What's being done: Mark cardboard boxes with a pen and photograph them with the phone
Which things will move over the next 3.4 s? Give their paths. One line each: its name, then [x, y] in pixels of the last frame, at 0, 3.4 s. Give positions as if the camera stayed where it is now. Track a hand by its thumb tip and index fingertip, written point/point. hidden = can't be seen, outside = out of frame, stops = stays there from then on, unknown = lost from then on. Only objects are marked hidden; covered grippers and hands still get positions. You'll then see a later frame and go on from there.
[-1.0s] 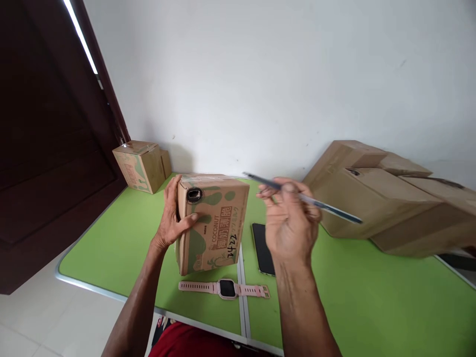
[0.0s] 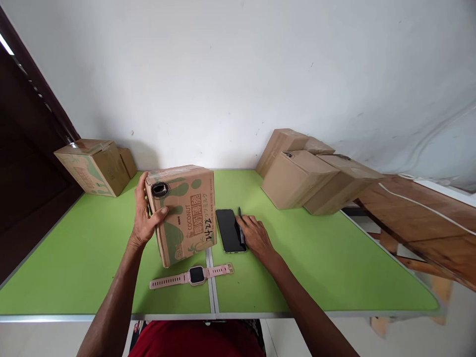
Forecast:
black and clear pen: [241, 227] [225, 202]
black smartphone: [229, 230] [246, 219]
right hand: [247, 228]/[235, 218] [267, 207]/[228, 210]

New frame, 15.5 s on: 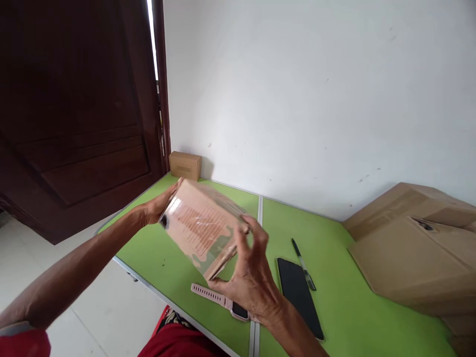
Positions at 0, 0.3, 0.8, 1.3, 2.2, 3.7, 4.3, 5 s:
green-printed cardboard box with text panel: [202, 227] [237, 224] [267, 262] [258, 261] [258, 250] [259, 254] [255, 250] [259, 255]
black and clear pen: [303, 264] [303, 264] hidden hidden hidden [434, 262] [313, 243] [316, 253]
right hand: [207, 264]/[241, 224] [214, 254]/[287, 239] [291, 239]/[303, 226] [249, 215]/[285, 210] [305, 241]/[318, 230] [363, 238]/[370, 249] [271, 222]/[270, 216] [259, 229]/[257, 227]

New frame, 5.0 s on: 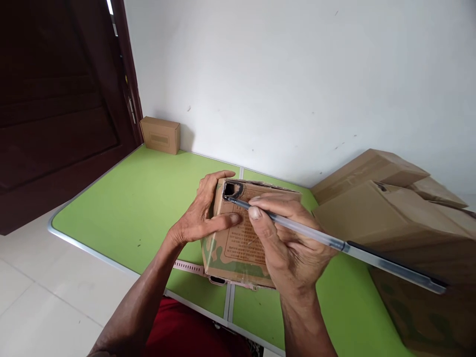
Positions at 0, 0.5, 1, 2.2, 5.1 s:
black and clear pen: [333, 242] [357, 245] [357, 242] [276, 245] hidden
black smartphone: [285, 265] [285, 265] [285, 265] [285, 265] [351, 314]
left hand: [241, 218]/[234, 176] [241, 217]/[233, 176] [240, 218]/[231, 178] [232, 213]/[230, 177] [234, 217]/[230, 176]
right hand: [249, 208]/[248, 206] [268, 208]/[265, 212] [273, 202]/[270, 195] [278, 245]/[267, 231] [400, 288]/[277, 267]

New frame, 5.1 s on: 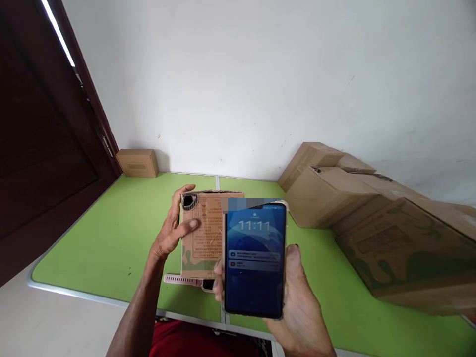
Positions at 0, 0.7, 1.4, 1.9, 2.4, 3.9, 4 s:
green-printed cardboard box with text panel: [210, 234] [211, 232] [214, 235] [214, 232] [250, 216] [359, 236] [357, 239]
black smartphone: [254, 260] [265, 244] [253, 250] [255, 255] stops
right hand: [291, 238]/[226, 249] [267, 232]/[255, 240] [255, 246]/[255, 252] [253, 237]/[229, 228] unknown

